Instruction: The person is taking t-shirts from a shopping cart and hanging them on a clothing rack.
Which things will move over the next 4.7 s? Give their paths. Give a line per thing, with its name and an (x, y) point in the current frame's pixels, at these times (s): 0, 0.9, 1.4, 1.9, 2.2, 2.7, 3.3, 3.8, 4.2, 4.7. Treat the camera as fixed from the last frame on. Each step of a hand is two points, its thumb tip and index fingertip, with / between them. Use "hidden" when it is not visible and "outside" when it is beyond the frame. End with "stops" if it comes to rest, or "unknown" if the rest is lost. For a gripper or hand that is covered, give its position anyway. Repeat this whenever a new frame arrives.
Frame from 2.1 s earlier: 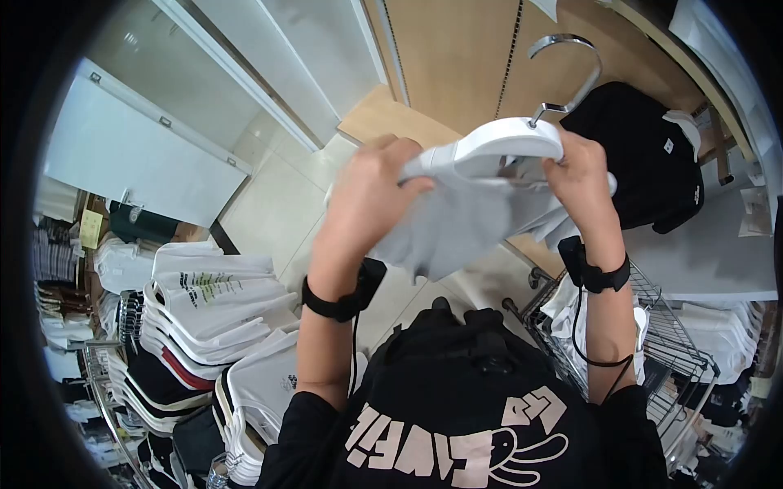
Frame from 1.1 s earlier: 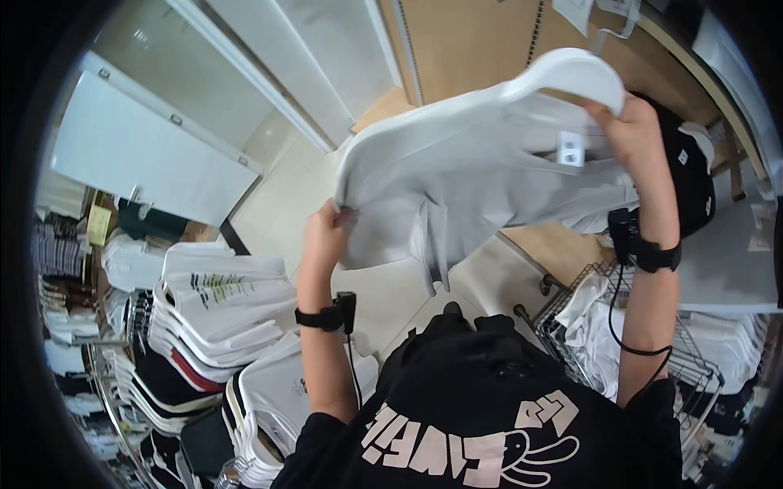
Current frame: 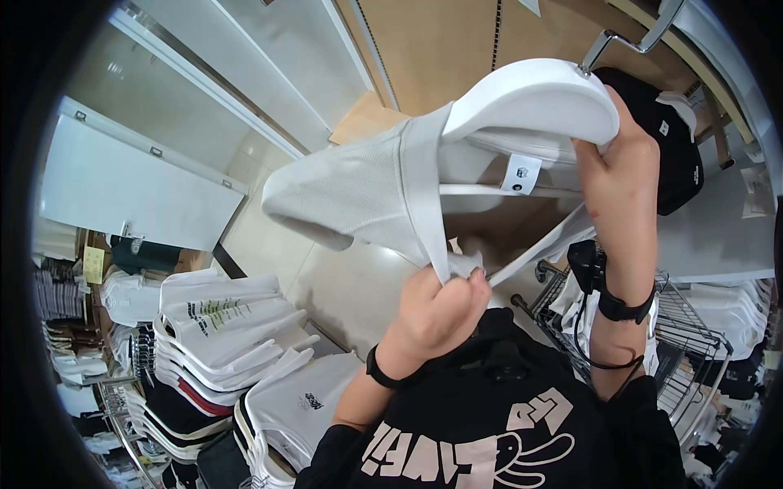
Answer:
light grey t-shirt on white hanger: (422, 196) (486, 197) (428, 146) (312, 96) (272, 139) (279, 177) (359, 249) (437, 304) (427, 297) (429, 295)
left hand: (478, 271)/(460, 298) (338, 107)/(311, 104) (236, 110)/(233, 128) (101, 117)/(124, 115) (87, 137)/(107, 140) (132, 181)/(144, 188) (291, 228)/(292, 253) (384, 281)/(396, 281) (376, 282)/(391, 275) (372, 283)/(383, 282)
right hand: (579, 129)/(579, 104) (614, 188)/(604, 171) (590, 173)/(576, 168) (484, 142)/(470, 146) (451, 198)/(431, 210) (503, 332)/(479, 331) (479, 207)/(470, 182) (482, 151)/(472, 109) (496, 121)/(481, 101) (496, 114)/(479, 91)

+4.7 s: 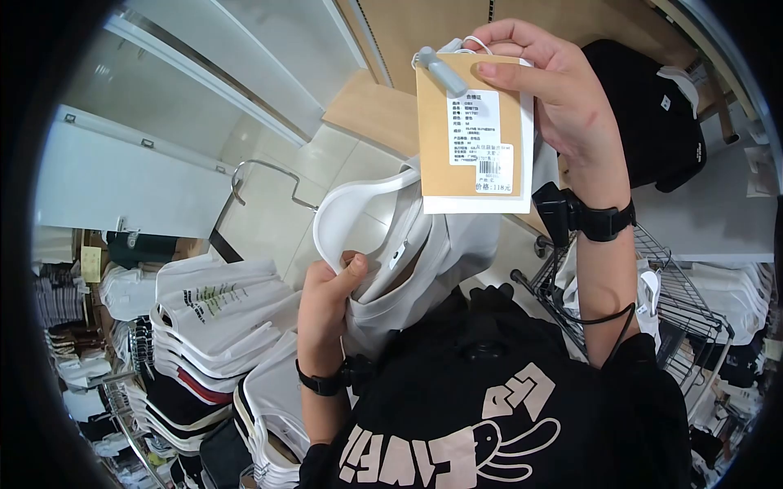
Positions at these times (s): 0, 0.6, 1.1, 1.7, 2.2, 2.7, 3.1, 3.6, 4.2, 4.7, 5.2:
light grey t-shirt on white hanger: (422, 263) (392, 194) (423, 246) (675, 338) (736, 310) (694, 332) (629, 340) (656, 341) (762, 288) (755, 331) (770, 322)
left hand: (362, 253)/(374, 253) (326, 204)/(325, 214) (408, 224)/(389, 202) (531, 291)/(526, 274) (688, 248)/(686, 237) (675, 339)/(683, 321) (533, 377)/(537, 360) (617, 310)/(617, 291) (703, 259)/(698, 227) (717, 324)/(719, 316) (740, 286)/(741, 276)
right hand: (488, 65)/(470, 44) (507, 176)/(517, 147) (433, 219)/(427, 192) (758, 302)/(750, 276) unknown

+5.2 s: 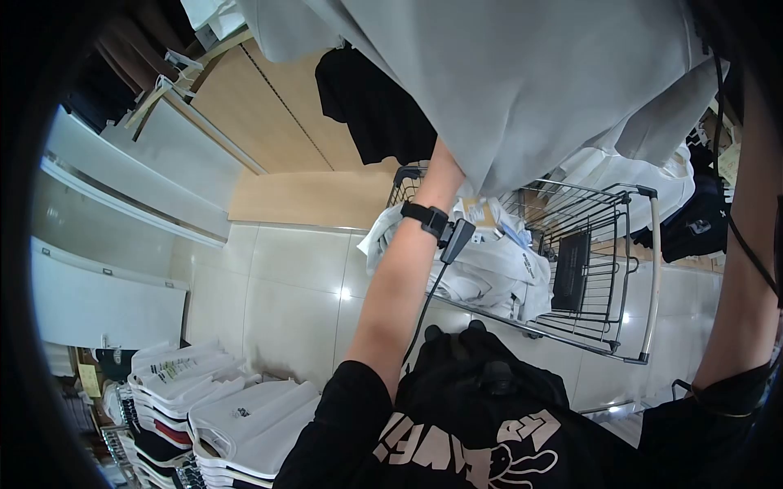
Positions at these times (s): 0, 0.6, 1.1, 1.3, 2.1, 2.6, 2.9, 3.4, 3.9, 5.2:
light grey t-shirt on white hanger: (514, 79) (477, 229) (464, 251) (431, 256) (461, 271) (465, 272) (442, 265) stops
black t-shirt on white hanger: (373, 110) (373, 110) (373, 110) (373, 110) (373, 110) (373, 110) (373, 110) (373, 110) (282, 66) (229, 237)
left hand: (479, 113)/(484, 106) (465, 278)/(467, 267) (439, 275)/(431, 270) (403, 274)/(408, 273) (382, 282)/(373, 282) (437, 279)/(425, 262) (425, 280)/(416, 265) (389, 265)/(391, 263) (295, 258)/(297, 259) (186, 264)/(194, 256)

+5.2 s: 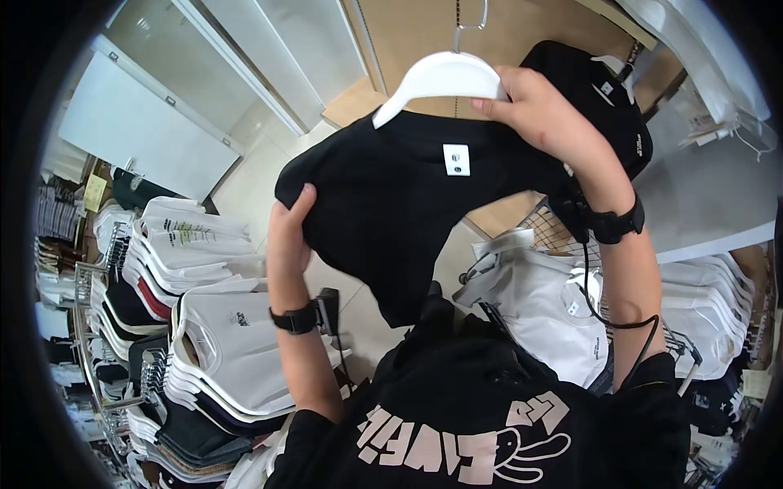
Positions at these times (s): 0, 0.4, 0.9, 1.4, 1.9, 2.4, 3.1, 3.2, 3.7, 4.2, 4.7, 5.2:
black t-shirt on white hanger: (410, 196) (367, 172) (402, 134) (418, 111) (421, 125) (427, 126) (437, 115) (440, 115) (434, 113) (377, 148) (323, 161) (398, 111)
left hand: (305, 177)/(315, 166) (347, 144)/(334, 115) (384, 115)/(382, 96) (400, 95)/(388, 87) (408, 95)/(392, 86) (400, 91)/(389, 94) (372, 78)/(361, 81) (373, 76)/(363, 78) (381, 87)/(370, 78) (317, 70)/(320, 75) (275, 58)/(289, 53) (224, 3)/(232, 6)
right hand: (470, 99)/(485, 94) (424, 104)/(437, 100) (445, 128)/(441, 137) (461, 131)/(452, 135) (484, 130)/(489, 133) (465, 161)/(458, 141) (452, 230)/(446, 213) (451, 236)/(445, 220) (476, 184)/(469, 145) (456, 228)/(451, 178) (411, 256)/(399, 243) (510, 112)/(492, 110)

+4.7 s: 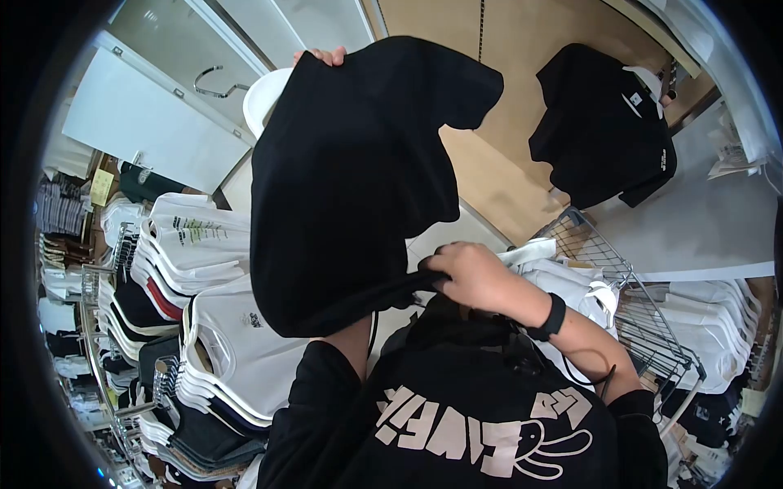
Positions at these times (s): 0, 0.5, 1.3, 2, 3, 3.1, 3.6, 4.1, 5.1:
black t-shirt on white hanger: (355, 183) (443, 130) (368, 204) (395, 202) (429, 214) (433, 216) (426, 271) (452, 258) (445, 244)
left hand: (293, 57)/(310, 51) outside (199, 107)/(190, 120) (281, 144)/(274, 147) (370, 169)/(363, 171) (377, 172)/(367, 172) (435, 202)/(440, 198) (466, 203)/(462, 193) (462, 206)/(448, 199)
right hand: (442, 279)/(429, 264) (548, 128)/(528, 124) (558, 323)/(541, 308) (547, 273)/(540, 262) (543, 258)/(538, 249) (543, 230)/(535, 221) (499, 167)/(481, 151) (519, 181)/(517, 152) (513, 195)/(506, 145)

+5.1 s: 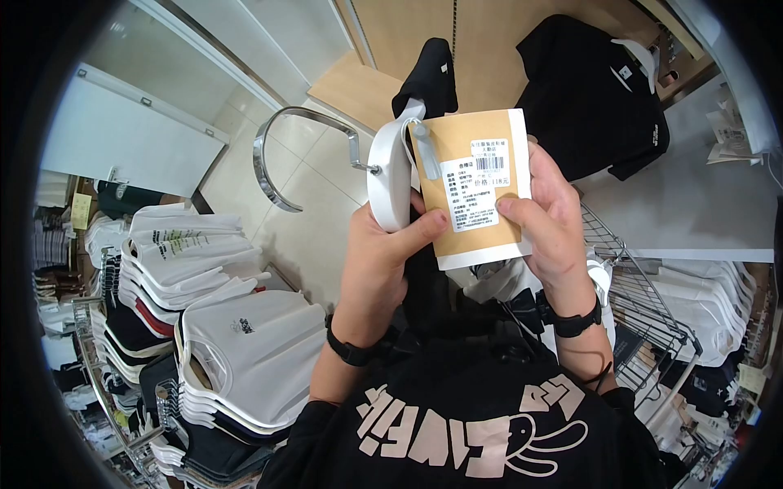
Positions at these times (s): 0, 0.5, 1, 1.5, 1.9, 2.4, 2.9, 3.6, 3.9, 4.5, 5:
black t-shirt on white hanger: (428, 257) (424, 257) (422, 253) (401, 173) (377, 264) (513, 453) (465, 475) (618, 398) (575, 366) (600, 317) (580, 317)
left hand: (446, 213)/(429, 204) (449, 217)/(429, 210) (450, 220)/(429, 214) (332, 192)/(299, 179) (365, 252)/(346, 212) (383, 281)/(423, 285) (476, 344)/(508, 324) (627, 308)/(640, 301) (550, 348)/(558, 346) (577, 331)/(580, 327) (539, 308)/(536, 295)
right hand: (504, 196)/(492, 136) (485, 188)/(485, 137) (479, 192)/(489, 139) (527, 167)/(539, 147) (391, 239)/(364, 189) unknown

